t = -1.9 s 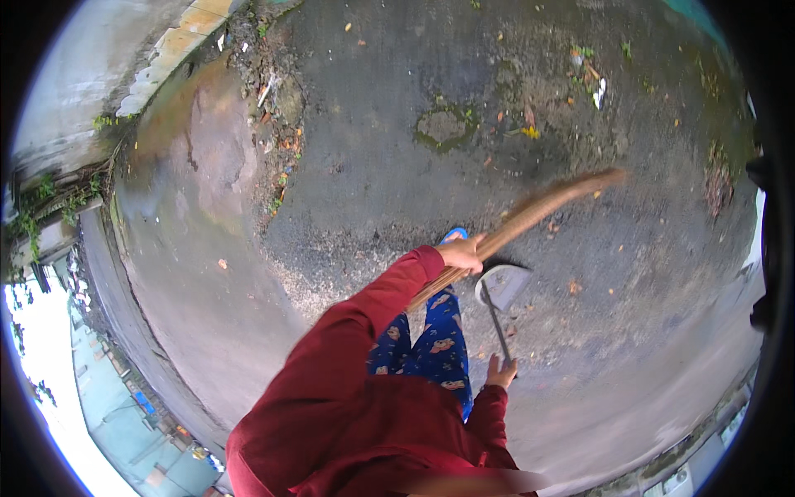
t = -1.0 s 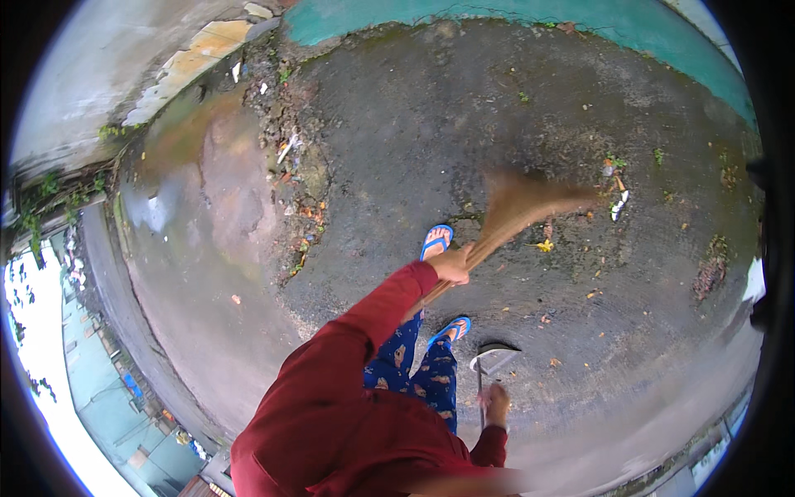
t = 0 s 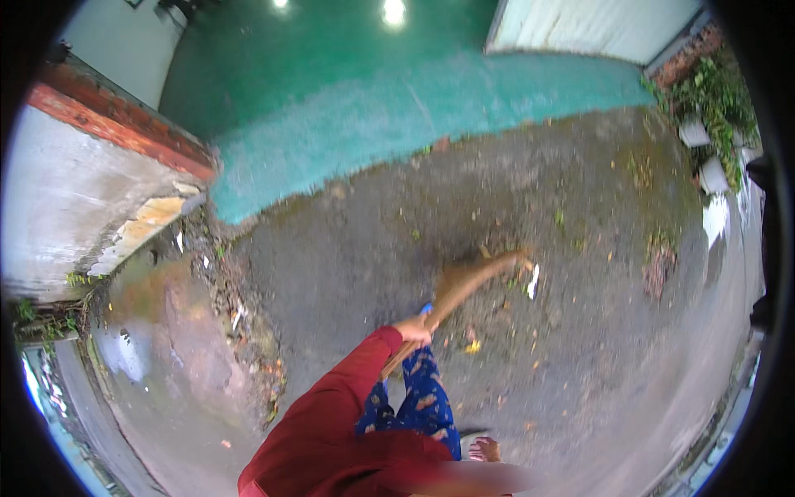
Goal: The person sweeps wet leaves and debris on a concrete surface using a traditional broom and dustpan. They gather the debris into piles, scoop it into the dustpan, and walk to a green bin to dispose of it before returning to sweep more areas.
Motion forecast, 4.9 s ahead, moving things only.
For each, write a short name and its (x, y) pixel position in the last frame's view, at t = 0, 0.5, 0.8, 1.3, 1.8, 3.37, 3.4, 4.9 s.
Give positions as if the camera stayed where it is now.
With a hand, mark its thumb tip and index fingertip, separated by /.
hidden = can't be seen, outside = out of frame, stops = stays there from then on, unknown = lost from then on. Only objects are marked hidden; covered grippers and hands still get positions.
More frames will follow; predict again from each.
brown stick broom: (455, 294) (358, 162) (444, 185) (532, 183) (559, 217) (608, 149) (614, 161) (660, 142)
left hand: (427, 340)/(432, 312) (357, 202)/(356, 209) (455, 232)/(441, 211) (494, 210)/(498, 186) (538, 257)/(531, 250) (597, 177)/(589, 167) (602, 185)/(595, 175) (649, 149)/(648, 148)
right hand: (482, 437)/(480, 434) (536, 363)/(533, 360) (487, 392)/(483, 392) (464, 211)/(451, 208) (546, 247)/(544, 252) (615, 163)/(614, 166) (617, 168)/(616, 170) (663, 146)/(660, 147)

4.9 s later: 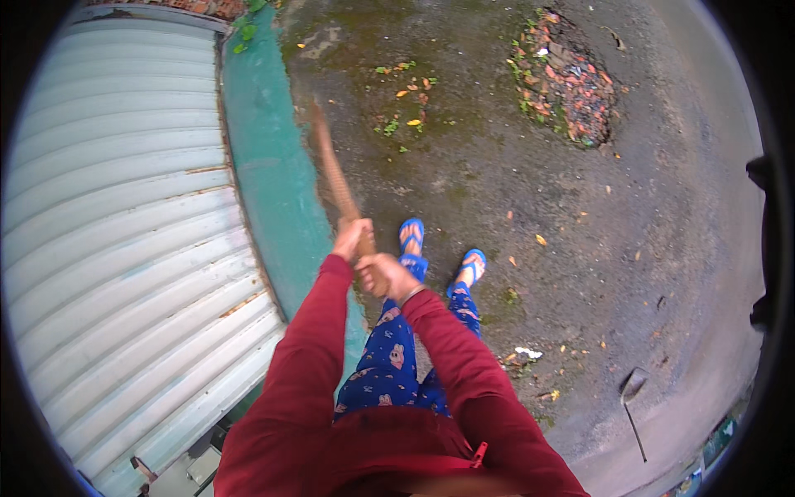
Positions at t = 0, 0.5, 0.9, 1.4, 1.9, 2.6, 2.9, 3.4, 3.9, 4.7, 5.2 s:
brown stick broom: (343, 196) (459, 180) (339, 126) (417, 99) (386, 78) (482, 44) outside (315, 21) outside outside (298, 1)
left hand: (369, 223)/(368, 227) (424, 259)/(431, 222) (369, 164)/(351, 154) (402, 197)/(389, 157) (428, 123)/(406, 121) (495, 100)/(483, 96) (403, 50)/(400, 46) (349, 42)/(342, 55) outside outside (318, 18)/(318, 22)
right hand: (362, 267)/(366, 271) (361, 287)/(363, 291) (342, 191)/(349, 196) (341, 243)/(341, 248) (394, 127)/(399, 129) (439, 87)/(440, 90) (335, 72)/(336, 75) (312, 36)/(317, 36) (273, 16)/(275, 17) outside (301, 3)/(305, 8)

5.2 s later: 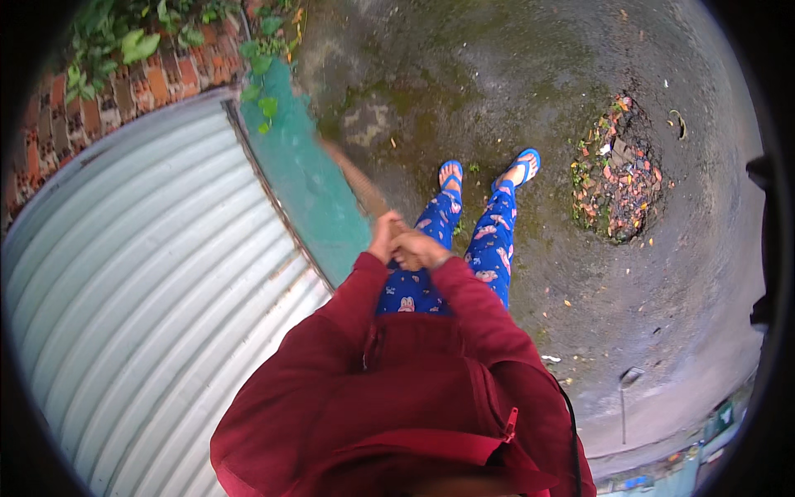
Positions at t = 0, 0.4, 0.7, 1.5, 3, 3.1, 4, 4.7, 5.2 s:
brown stick broom: (368, 195) (525, 139) (353, 114) outside (298, 36) (297, 25) outside outside outside
left hand: (397, 214)/(399, 221) (510, 224)/(508, 193) (413, 174)/(399, 165) (552, 64)/(537, 37) (314, 77)/(309, 72) (307, 80)/(300, 75) outside outside outside
right hand: (391, 247)/(396, 249) (462, 258)/(463, 261) (405, 225)/(408, 229) (528, 54)/(527, 59) (290, 114)/(296, 116) (284, 111)/(287, 113) outside outside outside

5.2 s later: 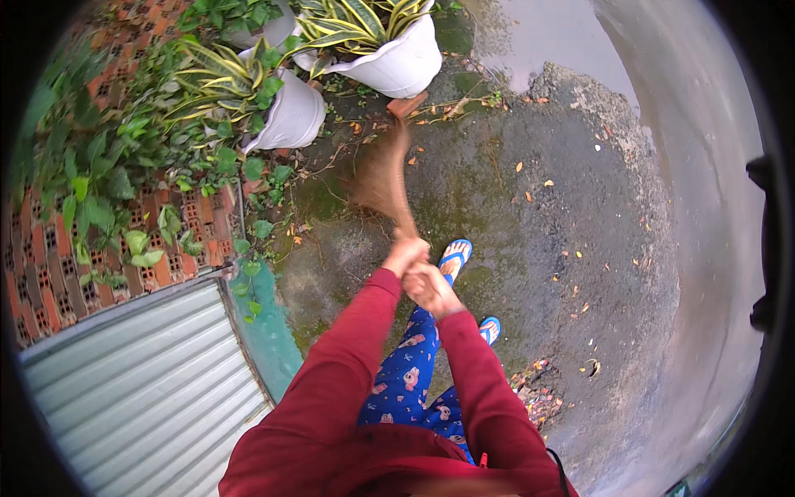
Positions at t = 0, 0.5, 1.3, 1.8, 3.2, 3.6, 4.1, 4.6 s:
brown stick broom: (395, 199) (437, 174) (499, 173) (536, 265) (579, 289) (581, 382) (562, 403) (616, 281)
left hand: (426, 249)/(424, 246) (419, 261)/(409, 221) (483, 240)/(475, 201) (458, 323)/(476, 281) (539, 335)/(538, 327) (530, 410)/(540, 387) (520, 428)/(523, 418) (562, 325)/(563, 318)
right hand: (412, 267)/(415, 267) (381, 282)/(384, 286) (467, 254)/(468, 258) (406, 320)/(402, 323) (532, 349)/(530, 351) (509, 405)/(508, 405) (513, 432)/(509, 431) (550, 350)/(547, 353)

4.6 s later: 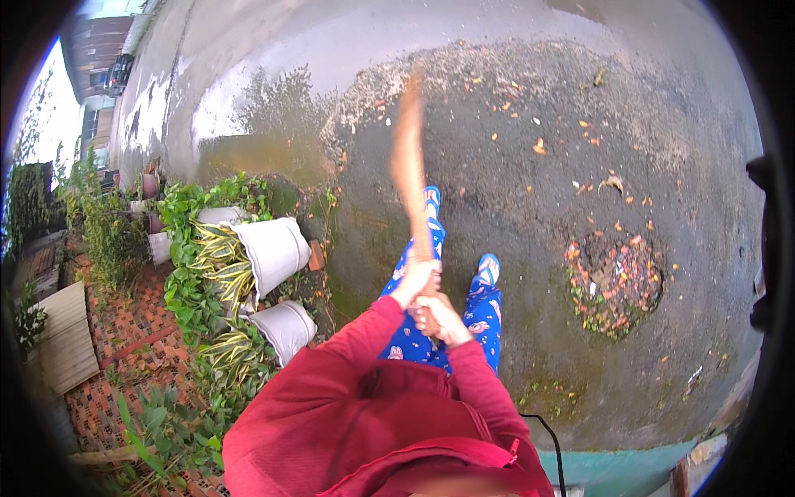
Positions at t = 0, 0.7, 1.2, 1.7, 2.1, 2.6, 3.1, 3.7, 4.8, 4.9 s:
brown stick broom: (414, 203) (478, 141) (331, 106) (506, 120) (411, 104) (632, 224) (601, 209) (569, 274) (677, 245) (674, 254)
left hand: (438, 266)/(434, 262) (458, 195)/(461, 179) (345, 138)/(343, 140) (478, 185)/(479, 178) (404, 154)/(401, 159) (607, 280)/(604, 266) (565, 250)/(561, 246) (532, 250)/(527, 247) (382, 21)/(384, 20) (393, 22)/(397, 22)
right hand: (418, 302)/(420, 305) (418, 204)/(418, 206) (328, 151)/(330, 154) (432, 184)/(431, 190) (384, 178)/(387, 183) (581, 285)/(580, 286) (540, 258)/(541, 257) (536, 203)/(533, 204) (637, 222)/(633, 224) (635, 233)/(631, 235)

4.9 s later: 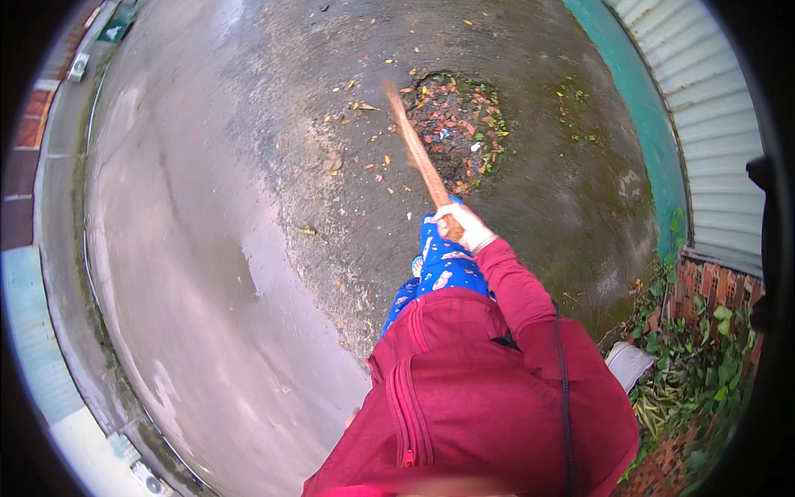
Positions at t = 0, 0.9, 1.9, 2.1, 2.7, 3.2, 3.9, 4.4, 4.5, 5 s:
brown stick broom: (421, 159) (407, 85) (632, 49) (648, 90) (594, 157) (564, 189) (581, 106) (503, 100) (466, 101) (510, 72)
left hand: (360, 409)/(358, 406) (350, 289)/(348, 275) (391, 204)/(395, 201) (590, 130)/(597, 129) (511, 185)/(518, 184) (404, 213)/(408, 212) (339, 261)/(346, 261) (334, 243)/(336, 237) (363, 240)/(367, 236) (327, 215)/(331, 210)
right hand: (435, 216)/(438, 214) (429, 133)/(433, 133) (637, 43)/(635, 43) (682, 70)/(679, 68) (630, 176)/(633, 184) (591, 200)/(594, 207) (592, 152)/(588, 154) (471, 135)/(473, 137) (442, 148)/(444, 151) (539, 139)/(539, 143)

